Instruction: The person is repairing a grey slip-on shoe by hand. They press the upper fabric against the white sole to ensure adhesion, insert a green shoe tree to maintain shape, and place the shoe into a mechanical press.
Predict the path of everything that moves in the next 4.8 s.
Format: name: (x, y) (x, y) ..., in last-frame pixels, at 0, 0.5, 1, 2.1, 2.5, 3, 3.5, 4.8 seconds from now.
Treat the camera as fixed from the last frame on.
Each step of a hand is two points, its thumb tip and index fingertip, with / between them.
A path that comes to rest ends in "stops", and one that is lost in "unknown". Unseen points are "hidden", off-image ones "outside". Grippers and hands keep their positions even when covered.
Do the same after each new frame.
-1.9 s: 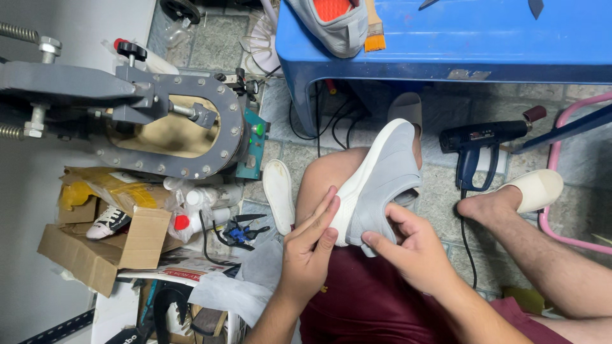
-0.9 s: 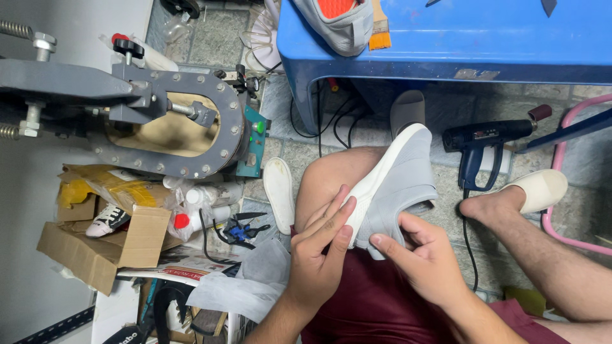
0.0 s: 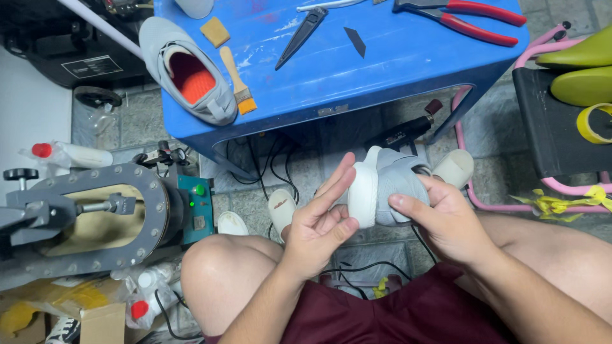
grey slip-on shoe with white sole: (387, 187) (374, 190) (378, 191) (387, 187) (394, 184) (401, 181) (408, 182) (417, 168)
left hand: (353, 220)/(350, 174) (347, 210)/(338, 168) (351, 211)/(338, 166) (350, 220)/(342, 178) (347, 217)/(341, 184) (345, 214)/(341, 194) (343, 212)/(338, 201) (347, 215)/(343, 186)
right hand: (399, 200)/(382, 185) (380, 214)/(372, 193) (381, 216)/(371, 201) (377, 226)/(369, 211) (376, 233)/(368, 221) (385, 237)/(369, 225) (384, 244)/(373, 228) (398, 250)/(385, 238)

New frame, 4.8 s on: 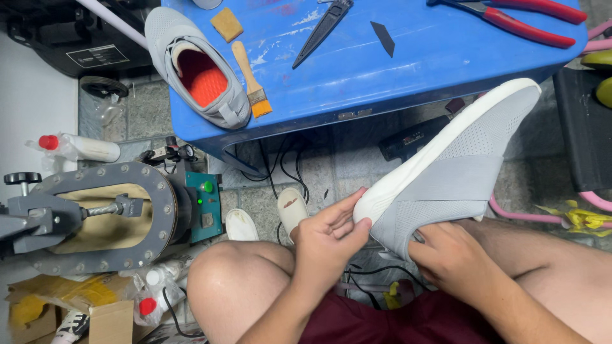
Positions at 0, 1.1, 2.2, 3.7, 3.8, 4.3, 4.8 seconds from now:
grey slip-on shoe with white sole: (447, 172) (411, 244) (398, 233) (465, 192) (442, 205) (417, 237) (373, 218)
green shoe tree toe piece: hidden hidden hidden hidden hidden outside (521, 227)
left hand: (369, 222)/(364, 189) (376, 240)/(395, 208) (377, 231)/(385, 181) (444, 183)/(482, 130) (411, 171)/(461, 145) (395, 203)/(438, 187) (342, 188)/(393, 167)
right hand: (420, 258)/(408, 246) (420, 259)/(408, 243) (411, 224)/(402, 209) (526, 245)/(486, 223) (541, 246)/(502, 230) outside (504, 244)/(531, 239)

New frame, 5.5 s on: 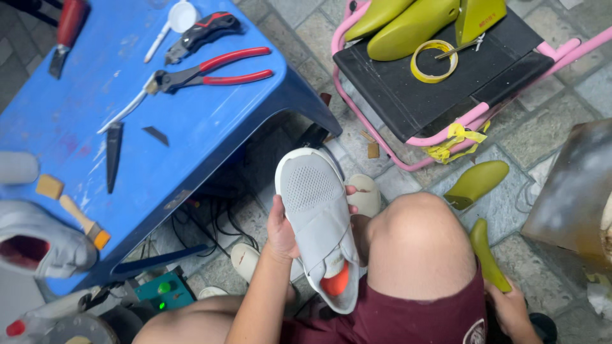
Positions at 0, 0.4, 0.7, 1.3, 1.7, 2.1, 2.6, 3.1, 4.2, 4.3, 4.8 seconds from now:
grey slip-on shoe with white sole: (318, 226) (317, 223) (321, 237) (331, 239) (332, 243) (306, 260) (309, 260) (306, 267) (303, 264) (305, 264) (311, 277)
green shoe tree toe piece: (489, 256) (482, 307) (411, 308) (373, 282) (364, 277) (348, 289) hidden hidden (331, 277) (330, 282) (330, 288)
green shoe tree heel piece with cord: (482, 292) (482, 292) (482, 292) (482, 292) (482, 292) (482, 292) (482, 292) (482, 292) (482, 292) (482, 292) (502, 293)
left hand: (272, 195)/(336, 176) (259, 198)/(315, 177) (270, 217)/(329, 193) (283, 215)/(343, 198) (284, 219)/(344, 201) (273, 221)/(280, 188) (291, 235)/(287, 201) (283, 237)/(281, 216) (303, 286)/(317, 228) (307, 317)/(334, 243) (345, 284)/(353, 255)
right hand: (481, 272)/(484, 259) (501, 305)/(484, 290) (447, 327)/(433, 299) (383, 313)/(381, 258) (361, 292)/(363, 235) (353, 300)/(333, 255) (345, 289)/(329, 252) (341, 290)/(322, 246) (337, 285)/(341, 245) (377, 282)/(383, 249) (504, 317)/(503, 277)

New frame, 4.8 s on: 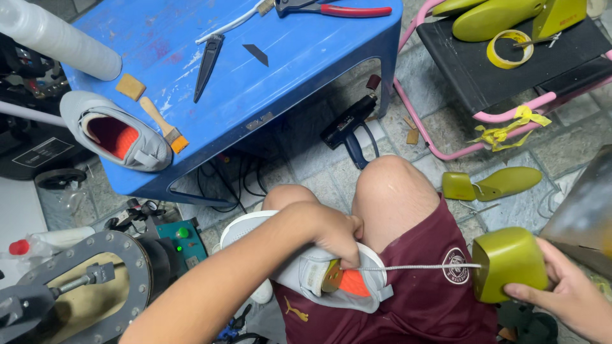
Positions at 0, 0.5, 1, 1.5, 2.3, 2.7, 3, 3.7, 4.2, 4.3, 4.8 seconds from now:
grey slip-on shoe with white sole: (311, 268) (343, 241) (319, 279) (308, 286) (303, 283) (304, 273) (305, 271) (305, 291) (313, 291) (307, 273) (317, 265)
green shoe tree toe piece: (332, 276) (354, 250) hidden hidden hidden hidden hidden hidden hidden hidden hidden
green shoe tree heel piece with cord: (510, 265) (477, 249) (301, 250) (316, 239) (307, 249) (301, 239) (306, 235) (312, 248) (302, 244) (287, 242) (307, 223)
left hand: (345, 272)/(353, 241) (319, 233)/(297, 155) (282, 246)/(253, 204) (313, 258)/(327, 211) (286, 257)/(289, 216) (297, 246)/(303, 209) (297, 238)/(306, 206) (309, 278)/(320, 231) (308, 272)/(314, 217) (290, 270)/(293, 211) (304, 241)/(302, 197)
right hand: (513, 289)/(511, 249) (501, 269)/(507, 191) (321, 256)/(307, 206) (389, 234)/(390, 211) (319, 266)/(325, 225) (303, 255)/(313, 218) (305, 247)/(320, 215) (370, 263)/(372, 243) (320, 275)/(300, 204) (294, 250)/(279, 187) (301, 223)/(304, 203)

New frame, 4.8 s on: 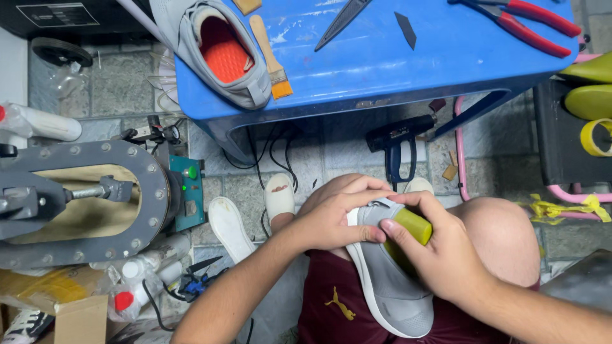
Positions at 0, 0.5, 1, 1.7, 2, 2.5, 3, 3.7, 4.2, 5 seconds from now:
grey slip-on shoe with white sole: (392, 275) (400, 264) (399, 265) (401, 279) (391, 270) (398, 270) (404, 278) (394, 264) (366, 260) (390, 268)
green shoe tree heel piece with cord: (409, 231) (420, 225) (405, 222) (398, 246) (382, 259) (385, 274) (386, 251) (363, 257) (367, 291) (444, 271)
left hand: (381, 244)/(389, 197) (390, 236)/(397, 192) (389, 192)/(377, 182) (403, 245)/(388, 211) (365, 243)/(382, 240) (374, 298)/(394, 269) (390, 282)/(389, 231) (366, 280)/(328, 196) (379, 327)/(346, 209) (396, 302)/(379, 243)
right hand: (389, 226)/(393, 204) (396, 223)/(406, 203) (379, 227)/(388, 193) (427, 194)/(392, 194) (383, 322)/(405, 227) (403, 308)/(389, 233) (399, 246)/(387, 248) (386, 299)/(373, 207) (366, 322)/(374, 215) (422, 290)/(397, 240)

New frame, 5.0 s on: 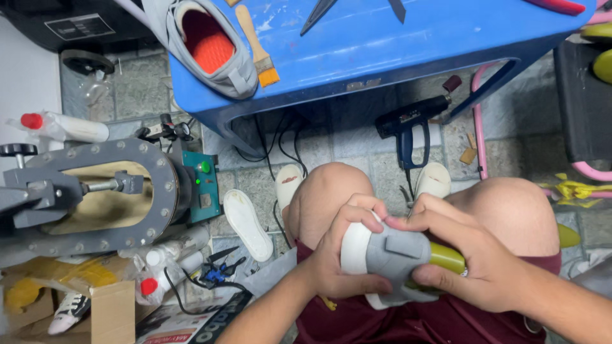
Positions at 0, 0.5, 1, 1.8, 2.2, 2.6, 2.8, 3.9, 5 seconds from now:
grey slip-on shoe with white sole: (387, 258) (388, 260) (389, 246) (394, 288) (403, 294) (406, 294) (404, 291) (405, 298) (413, 299)
green shoe tree heel piece with cord: (442, 261) (432, 259) (430, 241) (414, 261) (408, 262) (402, 255) (401, 253) (409, 261) (390, 271)
left hand: (393, 292)/(376, 233) (394, 292)/(378, 236) (399, 272)/(379, 220) (386, 278)/(402, 232) (409, 293)/(405, 243) (411, 281)/(394, 242) (410, 280)/(390, 242) (412, 291)/(405, 243) (383, 292)/(382, 241)
right hand: (418, 279)/(395, 230) (401, 265)/(407, 237) (396, 251)/(400, 234) (502, 277)/(499, 247) (523, 235)/(529, 223) (522, 239)/(524, 223) (496, 247)/(490, 231) (475, 295)/(474, 288) (437, 328)/(397, 251)

